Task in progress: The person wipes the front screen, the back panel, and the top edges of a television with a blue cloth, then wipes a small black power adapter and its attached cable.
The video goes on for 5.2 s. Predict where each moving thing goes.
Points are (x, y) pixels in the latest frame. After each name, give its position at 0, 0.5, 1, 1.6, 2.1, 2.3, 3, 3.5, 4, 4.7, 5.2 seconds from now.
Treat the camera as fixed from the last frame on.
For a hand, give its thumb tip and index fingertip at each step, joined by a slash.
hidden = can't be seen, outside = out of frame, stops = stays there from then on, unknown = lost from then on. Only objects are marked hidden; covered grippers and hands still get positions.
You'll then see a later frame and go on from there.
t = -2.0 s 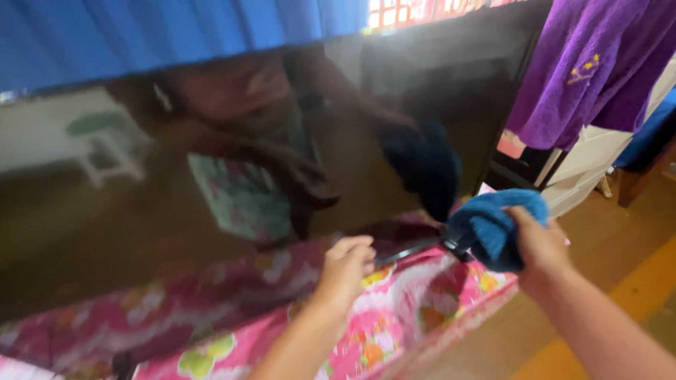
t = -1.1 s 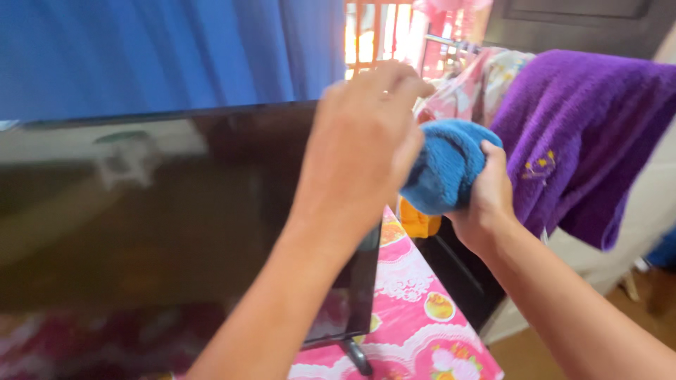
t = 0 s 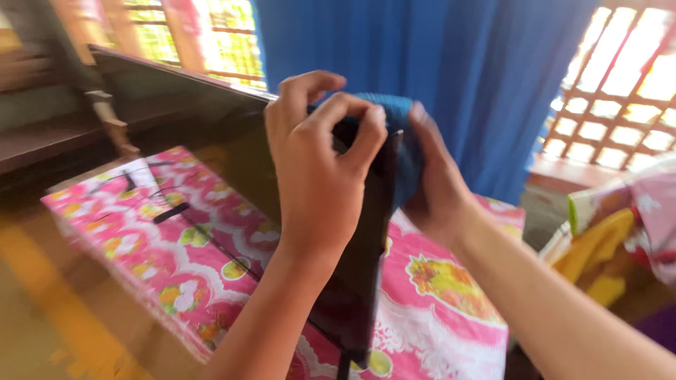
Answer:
blue cloth: (399, 142) (351, 147) (352, 219) (315, 152) (320, 186) (328, 201) (333, 196) (282, 117) (280, 107) (311, 129) (311, 117)
left hand: (380, 113)/(368, 117) (318, 109)/(248, 117) (310, 122)/(240, 133) (296, 114)/(255, 123) (296, 107)/(270, 107) (293, 109)/(240, 114) (301, 103)/(268, 106) (284, 99)/(289, 115) (262, 110)/(277, 122) (220, 128)/(235, 133) (246, 116)/(269, 129)
right hand: (420, 110)/(374, 125) (357, 114)/(334, 130) (327, 170)/(309, 192) (319, 133)/(297, 140) (318, 165)/(300, 174) (324, 180)/(310, 190) (329, 181)/(318, 190) (291, 121)/(272, 124) (293, 117)/(277, 120) (326, 130)/(307, 122) (325, 121)/(303, 122)

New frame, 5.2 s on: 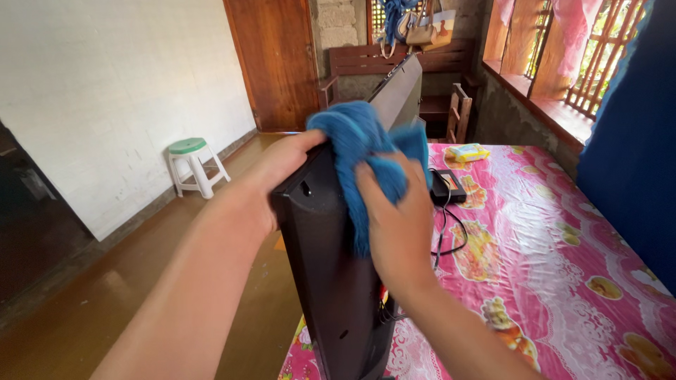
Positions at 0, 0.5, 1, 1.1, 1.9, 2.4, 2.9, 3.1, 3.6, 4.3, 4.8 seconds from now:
blue cloth: (368, 158) (383, 207) (391, 236) (390, 270) (388, 345) (383, 359) (385, 370) (392, 362) (382, 247) (402, 190) (399, 123)
left hand: (328, 133)/(350, 153) (339, 127)/(355, 147) (315, 237)/(342, 235) (314, 244)/(347, 239) (324, 250)/(315, 228) (351, 276)/(344, 257) (355, 278)/(348, 256) (356, 279)/(348, 254) (350, 282)/(349, 266) (355, 282)/(350, 269) (337, 271)/(338, 264)
right hand: (362, 169)/(371, 161) (377, 233)/(391, 216) (382, 256)/(375, 255) (372, 302)/(392, 281) (387, 328)/(395, 323) (379, 337)/(378, 347) (383, 340)/(379, 352) (385, 335)/(380, 347) (382, 231)/(378, 227) (391, 206)/(400, 195) (391, 116)/(387, 117)

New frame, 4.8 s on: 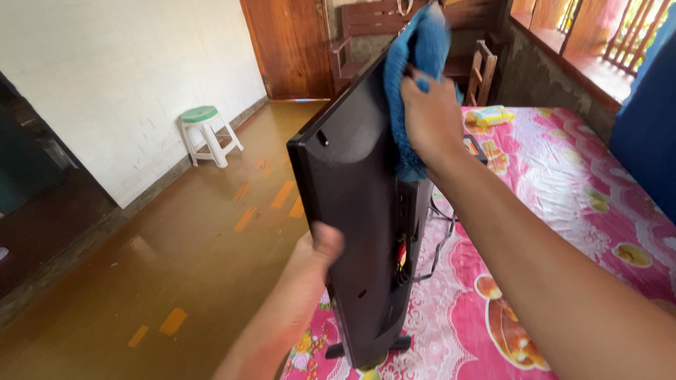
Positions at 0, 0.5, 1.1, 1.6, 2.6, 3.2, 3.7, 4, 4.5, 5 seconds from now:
blue cloth: (415, 79) (402, 98) (369, 114) (368, 121) (338, 138) (402, 190) (386, 267) (397, 180) (387, 237) (391, 313)
left hand: (352, 229)/(352, 224) (320, 101)/(345, 73) (326, 105)/(353, 86) (327, 107)/(363, 76) (333, 106)/(363, 97) (334, 107)/(356, 80) (321, 116)/(356, 101) (329, 184)/(350, 165) (372, 219)/(365, 190) (373, 216)/(361, 180)
right hand: (407, 71)/(402, 74) (378, 110)/(394, 103) (355, 126)/(385, 122) (361, 126)/(380, 127) (340, 143)/(352, 127) (402, 137)/(409, 138) (401, 239)/(414, 230) (390, 202)/(402, 189) (391, 224)/(392, 224) (420, 274)/(402, 276)

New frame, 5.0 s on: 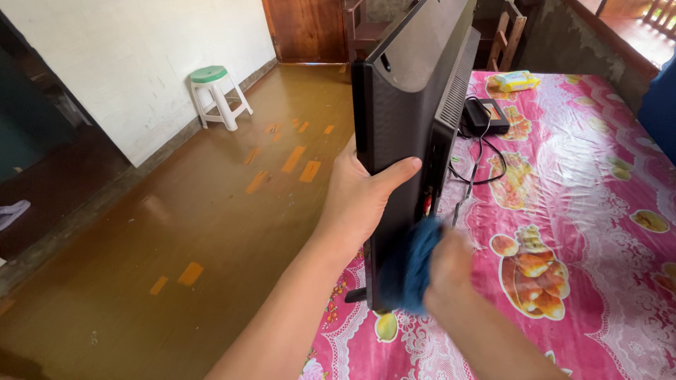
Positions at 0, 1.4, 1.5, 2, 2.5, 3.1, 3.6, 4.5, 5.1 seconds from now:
blue cloth: (415, 264) (419, 239) (417, 219) (413, 243) (390, 297) (404, 273) (428, 335) (424, 270) (417, 282)
left hand: (416, 161)/(403, 125) (413, 161)/(403, 133) (415, 162)/(405, 130) (412, 164)/(402, 134) (412, 165)/(403, 136) (414, 167)/(400, 130) (412, 168)/(401, 136) (409, 173)/(390, 134) (412, 172)/(395, 137)
right hand: (445, 229)/(427, 230) (426, 205)/(423, 199) (439, 171)/(432, 170) (435, 196)/(418, 192) (411, 260)/(413, 238) (427, 232)/(420, 215) (449, 298)/(455, 289) (442, 243)/(436, 240) (429, 257)/(426, 260)

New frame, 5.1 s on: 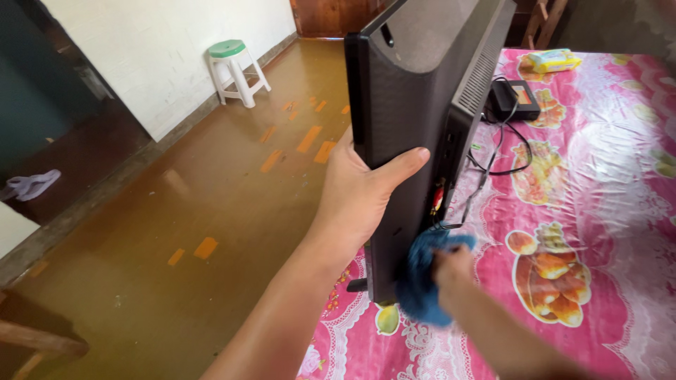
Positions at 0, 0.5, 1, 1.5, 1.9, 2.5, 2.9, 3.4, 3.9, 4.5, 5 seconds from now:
blue cloth: (427, 272) (442, 262) (459, 239) (447, 259) (436, 278) (419, 277) (418, 274) (430, 279) (439, 276) (439, 281) (438, 262)
left hand: (422, 152)/(407, 113) (430, 182)/(413, 151) (421, 232)/(406, 217) (428, 232)/(415, 220) (432, 231)/(417, 219) (419, 232)/(410, 222) (419, 236)/(410, 219) (421, 240)/(420, 231) (418, 241)/(412, 226) (414, 250)/(401, 222) (404, 239)/(394, 211)
right hand: (442, 248)/(439, 251) (462, 249)/(454, 237) (459, 223)/(447, 212) (438, 235)/(427, 231) (433, 260)/(418, 254) (421, 248)/(407, 250) (423, 253)/(415, 246) (429, 271)/(432, 246) (432, 280)/(434, 247) (427, 286)/(431, 256) (426, 257)/(425, 231)

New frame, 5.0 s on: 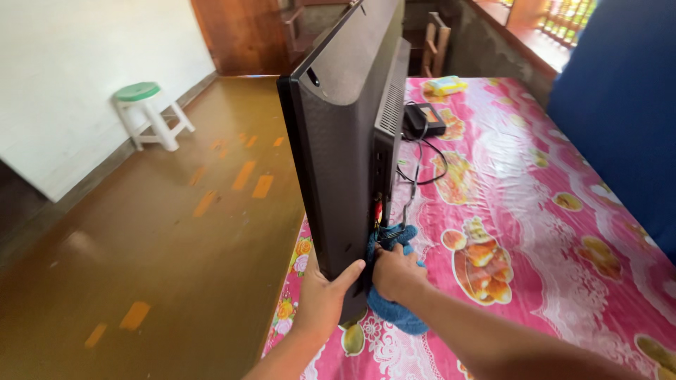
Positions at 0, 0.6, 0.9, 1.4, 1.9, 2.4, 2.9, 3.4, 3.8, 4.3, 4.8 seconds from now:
left hand: (360, 263)/(345, 237) (365, 258)/(347, 231) (363, 252)/(349, 231) (358, 249)/(340, 227) (359, 250)/(342, 226) (360, 253)/(341, 230) stops
right hand: (382, 274)/(375, 248) (388, 275)/(378, 240) (385, 278)/(376, 253) (382, 278)/(376, 257) (373, 288)/(370, 259) (380, 282)/(377, 260) (373, 267)/(372, 249) (378, 261)/(375, 243) (379, 297)/(369, 262) (382, 312)/(370, 273) (375, 299)/(365, 260)

